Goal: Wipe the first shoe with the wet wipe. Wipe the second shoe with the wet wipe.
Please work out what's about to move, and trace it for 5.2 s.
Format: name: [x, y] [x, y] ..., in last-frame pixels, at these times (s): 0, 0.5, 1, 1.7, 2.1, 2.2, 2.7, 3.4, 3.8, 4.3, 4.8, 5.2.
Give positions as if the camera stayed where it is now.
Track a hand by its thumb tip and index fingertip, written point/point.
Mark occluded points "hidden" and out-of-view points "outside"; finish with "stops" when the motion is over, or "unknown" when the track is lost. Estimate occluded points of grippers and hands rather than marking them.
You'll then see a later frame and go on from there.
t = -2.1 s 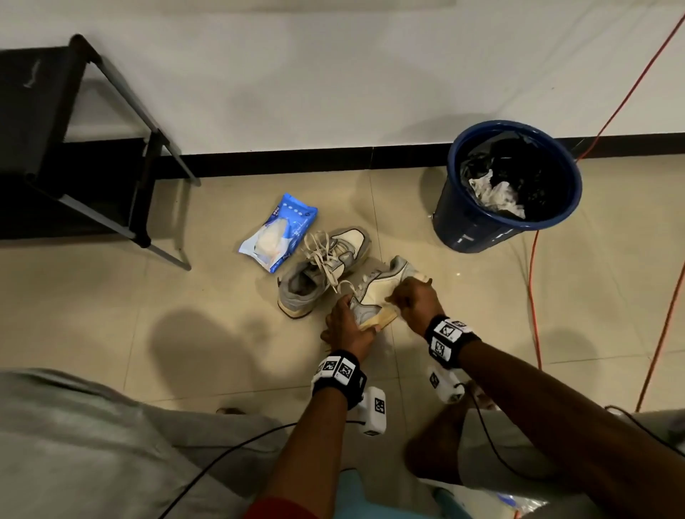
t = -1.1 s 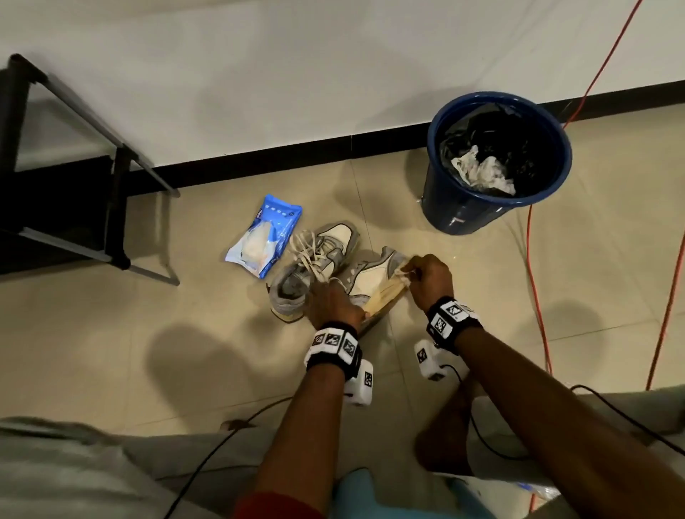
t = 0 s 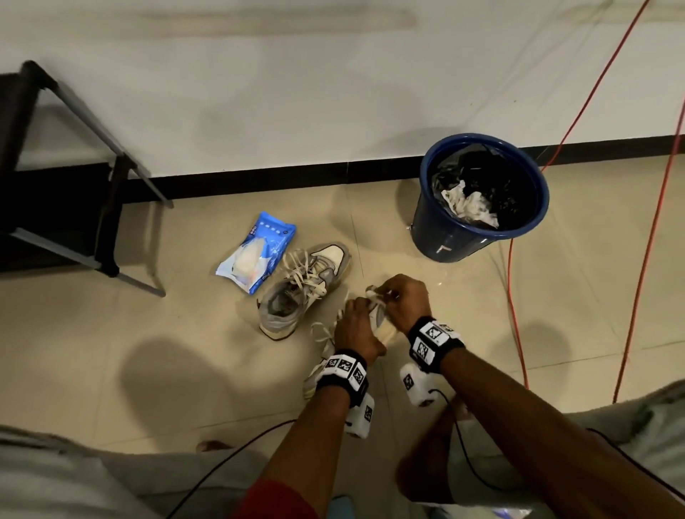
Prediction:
grey and white sneaker: [377, 321] [375, 349] [377, 367] [374, 379] [373, 378] [367, 372] [351, 362] [379, 398] [393, 394] [408, 390] [411, 308] [382, 291]
white wet wipe: [376, 292] [376, 299] [381, 309] [387, 308] [394, 323] [378, 335] [384, 327] [393, 316] [412, 320] [424, 316] [414, 336] [404, 311]
left hand: [390, 355]/[369, 311] [392, 360]/[366, 330] [388, 372]/[362, 330] [385, 382]/[358, 335] [383, 379]/[353, 333] [380, 375]/[349, 331] [368, 358]/[349, 331] [389, 353]/[379, 343] [392, 356]/[386, 332] [405, 341]/[392, 324] [383, 343]/[387, 332] [349, 328]/[354, 302]
right hand: [374, 297]/[377, 295] [375, 302]/[376, 300] [384, 314]/[384, 312] [394, 311]/[388, 305] [407, 335]/[399, 328] [394, 350]/[385, 345] [355, 356]/[360, 348] [396, 317]/[393, 311] [418, 326]/[411, 315] [424, 323]/[425, 315] [411, 337]/[412, 342] [407, 313]/[409, 315]

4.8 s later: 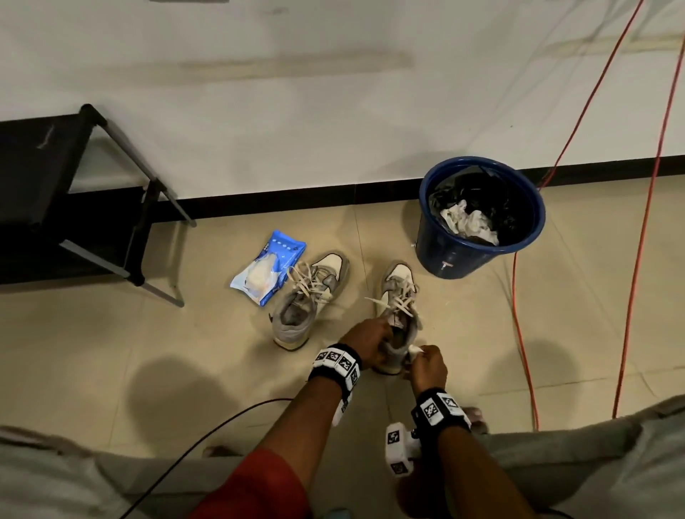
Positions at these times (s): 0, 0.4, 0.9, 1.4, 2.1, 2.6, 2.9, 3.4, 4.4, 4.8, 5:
grey and white sneaker: [398, 315] [370, 313] stops
grey and white sneaker: [308, 299] [308, 299] [316, 302] [322, 334] [326, 318] [332, 310] [343, 314] [346, 309] [343, 309] [339, 311] [335, 307]
white wet wipe: [414, 350] [405, 325] [369, 315] [330, 324] [309, 315] [317, 308] [333, 298] [340, 302] [341, 332] [337, 338] [328, 340]
left hand: [383, 356]/[387, 345] [351, 340]/[356, 314] [319, 359]/[307, 323] [332, 384]/[314, 321] [348, 356]/[314, 309] [354, 349]/[329, 301] [362, 353]/[331, 302] [359, 345]/[317, 291] [359, 348]/[323, 294] [358, 355]/[322, 293] [355, 351]/[314, 288]
right hand: [411, 350]/[413, 356] [408, 326]/[409, 329] [371, 313]/[375, 312] [334, 331]/[337, 319] [321, 319]/[318, 309] [325, 312]/[327, 312] [342, 306]/[339, 295] [352, 315]/[350, 314] [357, 345]/[355, 339] [346, 353]/[344, 336] [348, 349]/[340, 343]

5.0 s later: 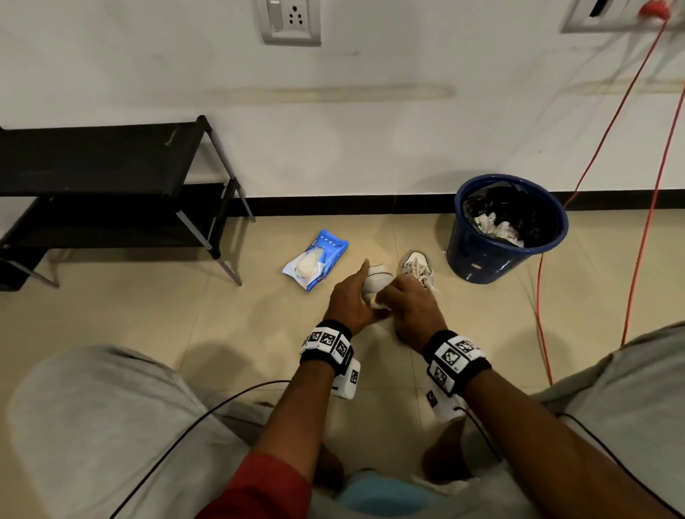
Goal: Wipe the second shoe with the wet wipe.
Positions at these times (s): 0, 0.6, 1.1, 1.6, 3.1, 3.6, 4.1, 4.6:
grey and white sneaker: [376, 287] [369, 280] [352, 306] [348, 316] [351, 298] [357, 302] [347, 294] [354, 295]
white wet wipe: [375, 301] [387, 289] [354, 297] [347, 303] hidden [372, 296] [355, 299] [370, 287]
left hand: [396, 312]/[364, 262] [386, 297]/[354, 259] [361, 338]/[351, 294] [358, 352]/[348, 306] [363, 333]/[353, 280] [365, 332]/[351, 281] [360, 322]/[342, 275] [360, 322]/[346, 271]
right hand: [390, 309]/[384, 304] [402, 299]/[389, 291] [364, 301]/[359, 295] [353, 313]/[346, 301] [349, 326]/[346, 320] [377, 302]/[373, 297] [361, 309]/[354, 305] [378, 294]/[371, 286]

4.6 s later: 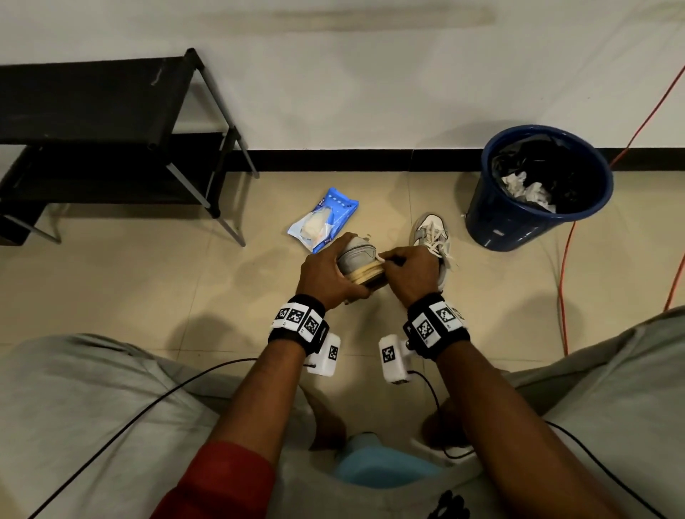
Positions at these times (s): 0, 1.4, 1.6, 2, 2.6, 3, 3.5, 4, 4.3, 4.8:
grey and white sneaker: [362, 264] [337, 266] [324, 273] [320, 277] [314, 277] [320, 281] [317, 274] [322, 271] [318, 267] [317, 266]
white wet wipe: [380, 257] [362, 279] [343, 281] [340, 282] [329, 268] [330, 262] [334, 278] [344, 276] [332, 275] [331, 274]
left hand: [367, 294]/[354, 238] [343, 296]/[331, 243] [323, 303]/[313, 251] [313, 312]/[312, 262] [316, 309]/[311, 261] [319, 316]/[313, 263] [316, 306]/[312, 258] [336, 288]/[318, 249] [326, 290]/[308, 234] [319, 293]/[308, 238]
right hand: [388, 264]/[381, 255] [371, 281]/[363, 274] [348, 290]/[342, 285] [338, 289]/[337, 282] [331, 274]/[328, 268] [340, 270]/[336, 263] [339, 288]/[336, 282] [350, 283]/[342, 271] [339, 278]/[332, 267] [333, 278]/[332, 272]

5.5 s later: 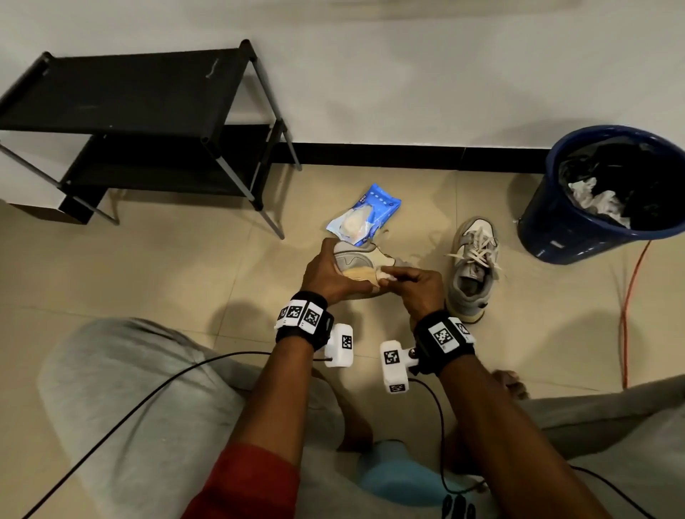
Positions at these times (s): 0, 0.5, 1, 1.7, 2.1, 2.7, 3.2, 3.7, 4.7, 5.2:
white wet wipe: [384, 275] [384, 267] [385, 260] [372, 256] [378, 253] [379, 273] [396, 268] [371, 281] [393, 275] [400, 270]
right hand: [380, 287]/[384, 269] [373, 277]/[366, 268] [385, 262]/[385, 256] [378, 264]/[371, 256] [381, 262]/[378, 254] [383, 278]/[379, 271] [395, 274]/[395, 268] [375, 285]/[372, 281] [400, 290]/[395, 286] [406, 282]/[403, 279]

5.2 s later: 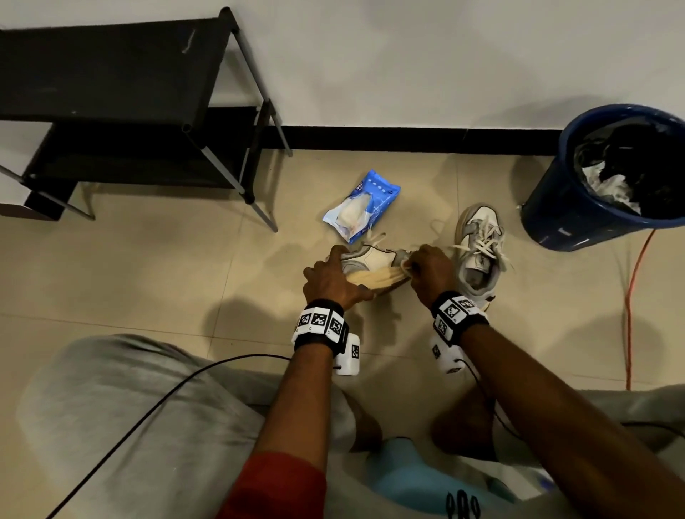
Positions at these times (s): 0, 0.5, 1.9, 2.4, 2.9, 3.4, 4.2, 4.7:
grey and white sneaker: [378, 268] [372, 273] [378, 282] [378, 277] [386, 273] stops
white wet wipe: [406, 265] [394, 274] hidden hidden hidden hidden hidden hidden
left hand: [373, 295]/[347, 255] [365, 309]/[343, 267] [374, 326]/[345, 292] [373, 318]/[340, 284] [390, 300]/[364, 255] [395, 303]/[359, 263] stops
right hand: [413, 277]/[410, 274] [399, 279]/[398, 272] [407, 270]/[402, 265] [400, 290]/[393, 280] [420, 277]/[412, 268] [418, 263]/[415, 255] [428, 266]/[420, 258] [418, 284]/[407, 280]

